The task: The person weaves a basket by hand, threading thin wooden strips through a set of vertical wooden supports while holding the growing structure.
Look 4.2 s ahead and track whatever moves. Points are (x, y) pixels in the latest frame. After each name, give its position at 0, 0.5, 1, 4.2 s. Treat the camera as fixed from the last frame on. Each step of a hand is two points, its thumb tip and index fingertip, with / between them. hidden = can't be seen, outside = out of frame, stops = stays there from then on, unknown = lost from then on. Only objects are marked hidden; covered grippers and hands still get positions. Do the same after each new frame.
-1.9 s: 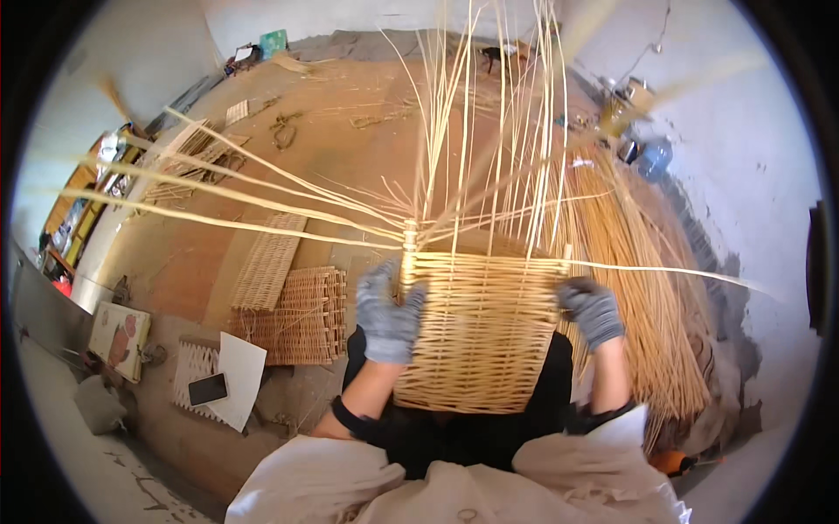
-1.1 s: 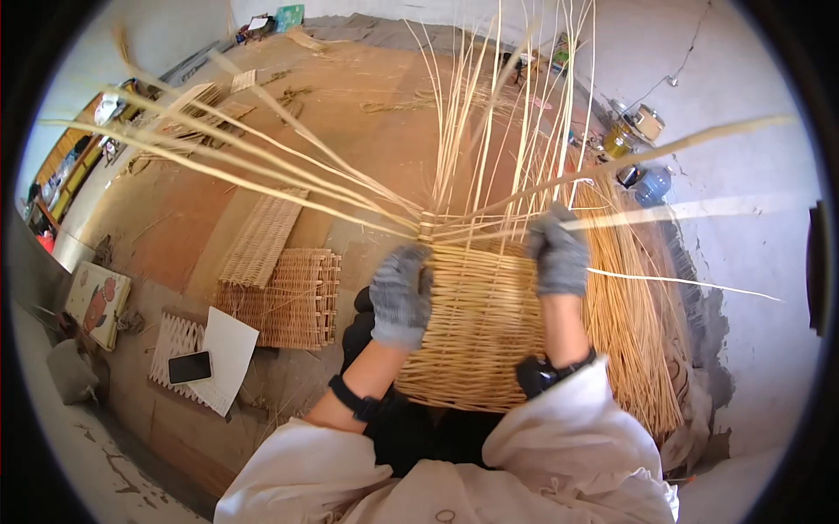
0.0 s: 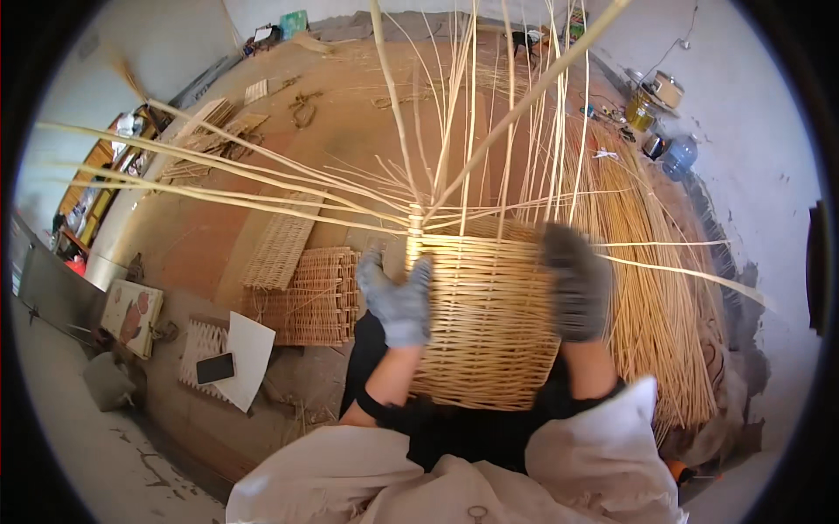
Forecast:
woven wicker basket: (482, 321) (458, 318) (473, 317) (458, 320)
left hand: (424, 263)/(395, 242) (399, 234)/(387, 225) (422, 237)/(405, 240) (563, 278)/(551, 227)
right hand: (556, 241)/(547, 217) (490, 220)/(483, 214) (541, 229)/(548, 214) (607, 260)/(598, 254)

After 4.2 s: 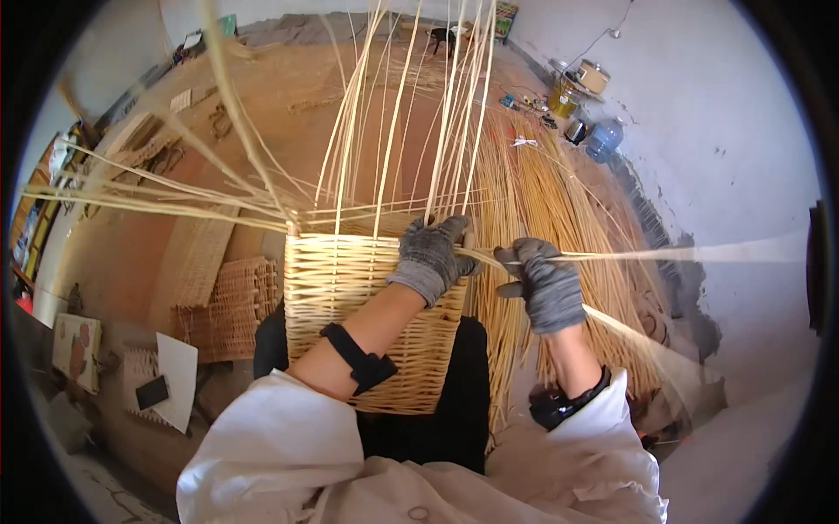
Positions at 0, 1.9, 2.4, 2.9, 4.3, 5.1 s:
left hand: (478, 273)/(464, 223) (337, 234)/(321, 214) (370, 247)/(345, 214) (445, 254)/(423, 226) (354, 269)/(344, 255) (393, 264)/(370, 217)
right hand: (523, 252)/(514, 246) (314, 227)/(316, 218) (389, 135)/(394, 134) (506, 214)/(516, 191) (318, 189)/(322, 183) (479, 205)/(487, 187)

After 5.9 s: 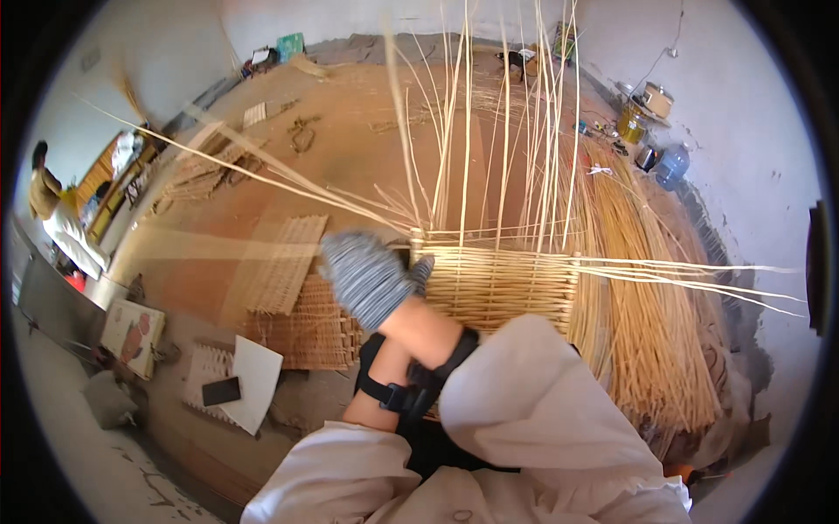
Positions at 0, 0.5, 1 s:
woven wicker basket: (492, 314) (471, 335) (474, 339)
left hand: (416, 271)/(405, 255) (462, 265)/(441, 242) (533, 286)/(506, 251)
right hand: (342, 265)/(340, 244) (489, 178)/(495, 155) (570, 230)/(570, 201)

